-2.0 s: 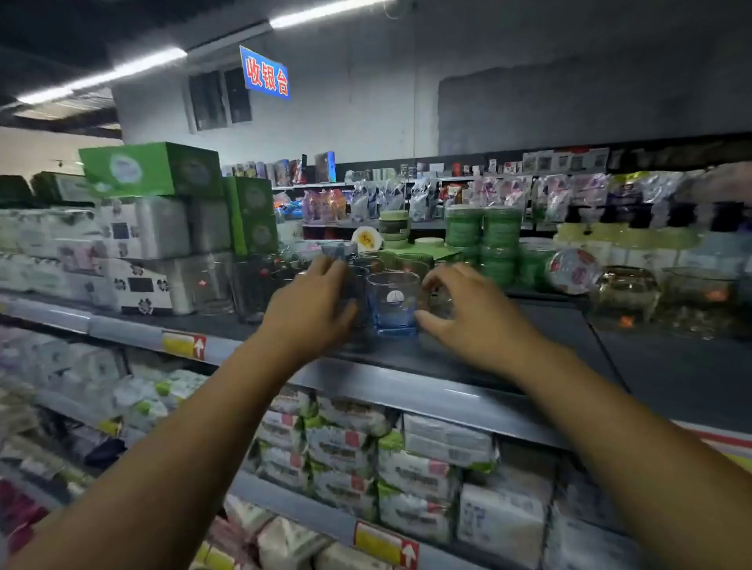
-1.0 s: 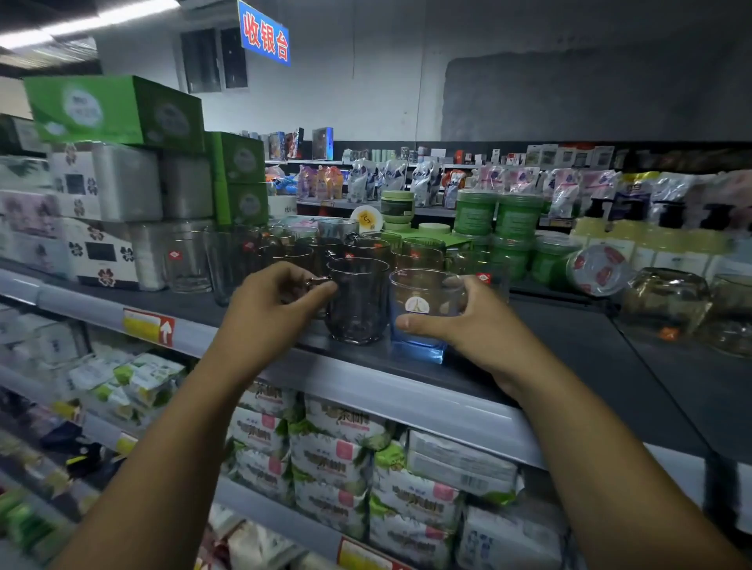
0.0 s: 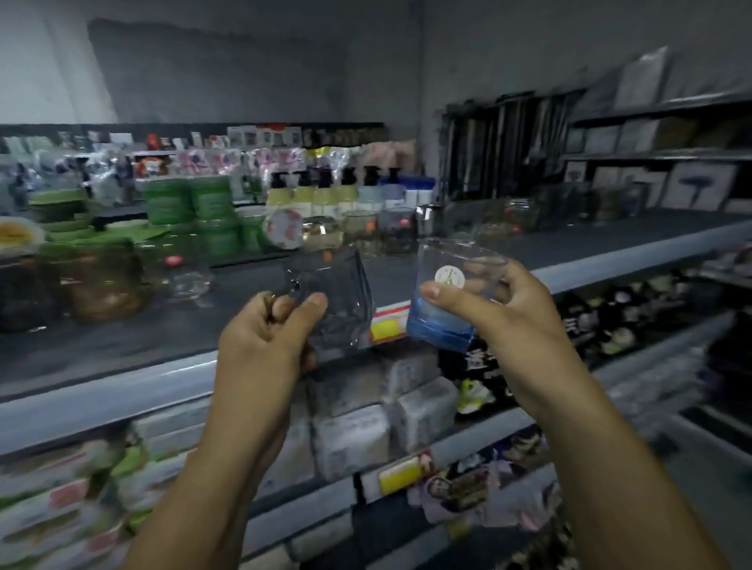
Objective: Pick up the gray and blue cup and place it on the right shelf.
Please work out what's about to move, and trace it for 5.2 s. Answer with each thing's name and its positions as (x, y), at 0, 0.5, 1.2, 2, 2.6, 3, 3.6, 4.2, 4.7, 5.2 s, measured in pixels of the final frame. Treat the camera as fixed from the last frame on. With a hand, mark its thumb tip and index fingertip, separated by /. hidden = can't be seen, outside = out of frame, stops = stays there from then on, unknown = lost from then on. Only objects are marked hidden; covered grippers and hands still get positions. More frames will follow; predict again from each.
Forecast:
gray glass mug: (334, 300) (706, 267) (710, 194) (701, 194) (692, 197) (684, 197) (684, 199) (692, 198) (698, 196) (684, 195)
blue glass cup: (454, 295) outside outside (735, 186) (738, 186) outside outside (737, 192) (677, 200) (683, 198)
left hand: (314, 295)/(277, 328) (693, 276)/(679, 290) (704, 207)/(700, 207) (712, 203)/(707, 201) (697, 205)/(676, 174) (696, 214)/(666, 190) (697, 212)/(670, 193) (738, 205)/(703, 174) (680, 209)/(657, 197) (676, 195)/(668, 192)
right hand: (427, 284)/(457, 268) outside outside (730, 184)/(713, 180) (742, 182)/(710, 180) outside/(723, 175) outside/(734, 182) (748, 188)/(711, 182) (698, 202)/(699, 194) (684, 199)/(687, 190)

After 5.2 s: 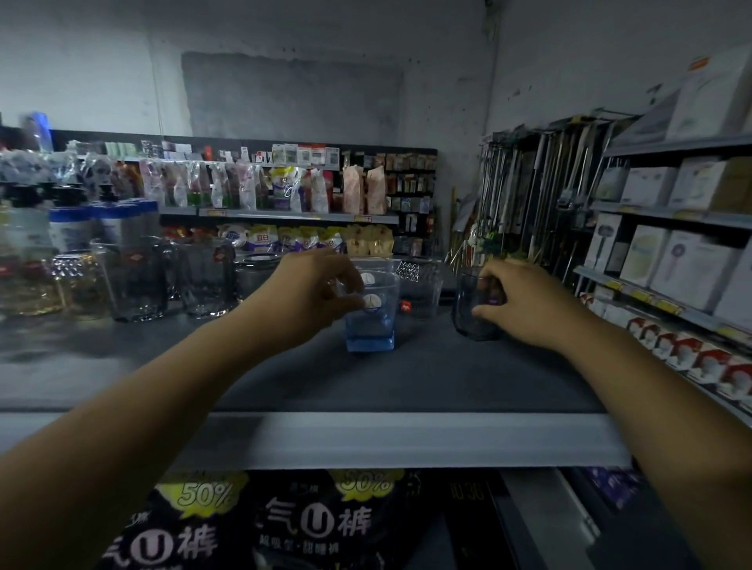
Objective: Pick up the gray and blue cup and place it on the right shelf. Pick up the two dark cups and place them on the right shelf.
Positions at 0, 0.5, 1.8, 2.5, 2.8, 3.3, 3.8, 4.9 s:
left hand: (365, 303)/(356, 292) (363, 294)/(360, 283) outside unknown
right hand: (471, 312)/(482, 293) (462, 299)/(470, 279) outside unknown

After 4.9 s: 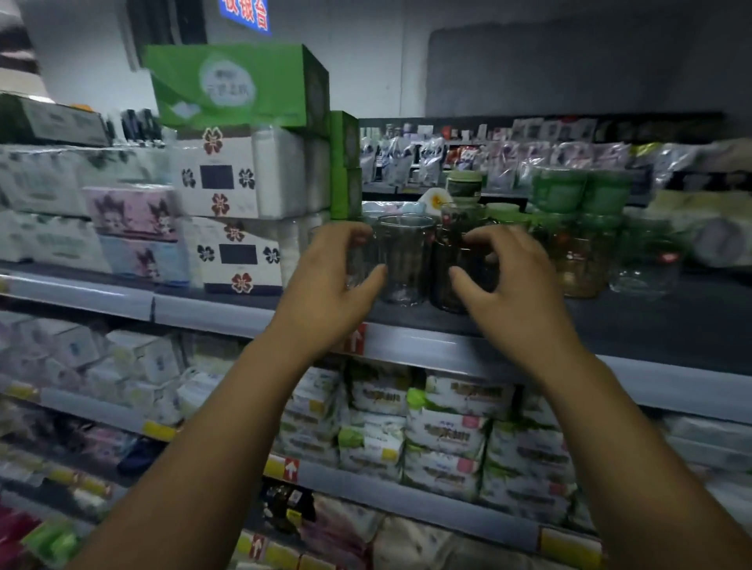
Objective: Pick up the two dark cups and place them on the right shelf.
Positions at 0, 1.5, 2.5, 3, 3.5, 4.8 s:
tall dark glass mug with red diamond sticker: (403, 260) (391, 266) (410, 240) outside outside outside
wide dark glass mug with maroon label: (458, 270) (479, 284) (570, 279) outside hidden outside
left hand: (381, 266)/(371, 232) (424, 282)/(384, 239) (450, 241)/(420, 208) outside unknown
right hand: (452, 270)/(463, 241) (519, 273)/(499, 249) (636, 239)/(615, 252) outside unknown

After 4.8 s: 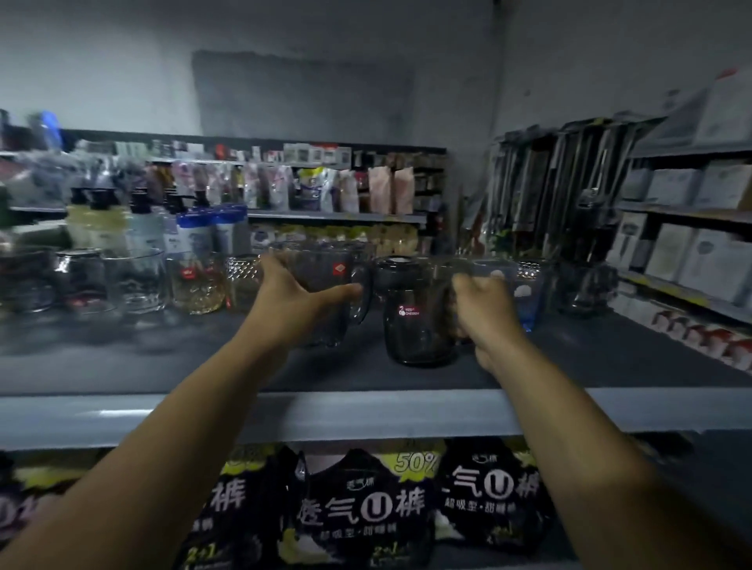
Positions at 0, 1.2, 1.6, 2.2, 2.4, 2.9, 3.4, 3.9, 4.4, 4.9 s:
tall dark glass mug with red diamond sticker: (320, 295) (328, 307) (340, 298) (347, 296) (348, 296) (347, 295) (358, 305) hidden hidden hidden
wide dark glass mug with maroon label: (419, 320) (401, 303) (400, 300) (399, 300) (400, 299) (396, 297) (409, 307) hidden hidden hidden
left hand: (362, 293)/(313, 266) (335, 311)/(322, 265) (350, 303)/(326, 273) (358, 299)/(336, 266) (358, 297)/(336, 264) (360, 296)/(338, 257) (345, 343)/(329, 311) outside unknown
right hand: (458, 281)/(458, 301) (392, 300)/(403, 294) (400, 301)/(405, 287) (399, 303)/(407, 280) (393, 302)/(409, 275) (395, 302)/(410, 272) (383, 342)/(386, 313) outside unknown

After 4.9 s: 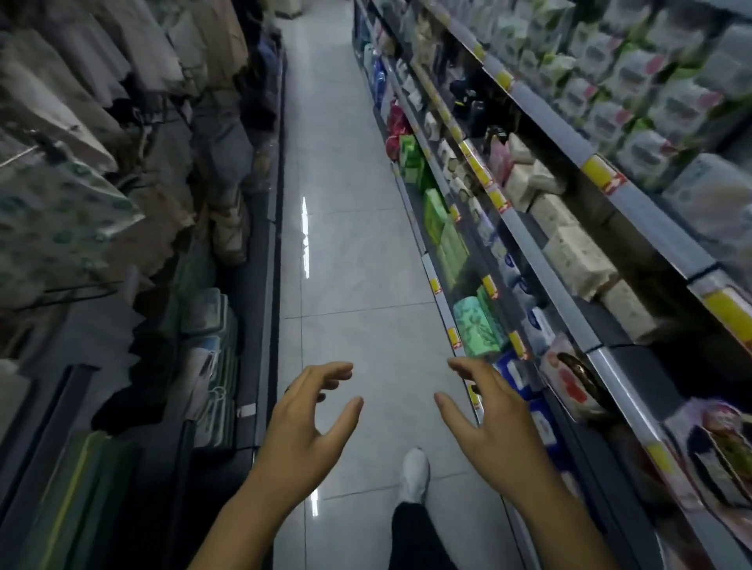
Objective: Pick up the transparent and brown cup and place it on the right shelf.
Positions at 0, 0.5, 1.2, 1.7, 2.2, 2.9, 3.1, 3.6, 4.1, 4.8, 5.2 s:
left hand: (359, 403)/(354, 369) (376, 191)/(371, 171) (487, 70)/(496, 61) outside outside outside outside outside outside outside outside
right hand: (438, 397)/(445, 364) (425, 191)/(427, 175) (503, 81)/(519, 76) outside outside outside outside outside outside outside outside

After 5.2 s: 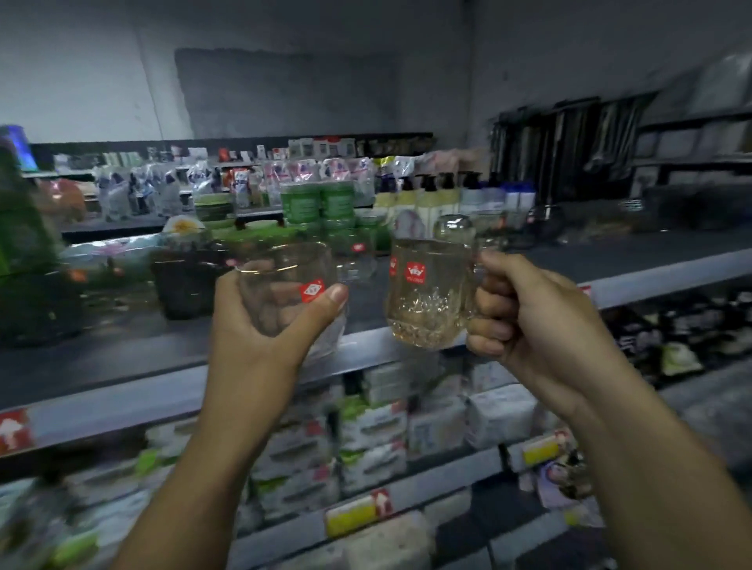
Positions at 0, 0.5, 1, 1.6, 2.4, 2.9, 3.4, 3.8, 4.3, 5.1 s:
transparent glass cup with gold rim: (293, 300) (589, 274) (653, 206) (669, 213) (643, 221) (633, 220) (636, 219) (640, 217) (650, 217) (746, 212)
brown glass mug with crown sticker: (429, 294) (703, 279) (703, 221) (676, 225) (696, 217) (675, 215) (667, 214) (660, 215) (677, 213) outside
left hand: (337, 297)/(290, 265) (632, 260)/(561, 245) (682, 199)/(630, 186) (691, 206)/(641, 200) (680, 214)/(591, 212) (631, 226)/(609, 216) (631, 226)/(608, 214) (632, 225)/(613, 212) (637, 231)/(614, 206) (726, 293)/(712, 280)
right hand: (480, 259)/(517, 292) outside (747, 199)/outside (688, 204)/(713, 209) (682, 218)/(670, 203) (659, 221)/(659, 211) (650, 220)/(649, 200) (648, 222)/(649, 201) (663, 220)/(658, 211) (726, 292)/(713, 276)

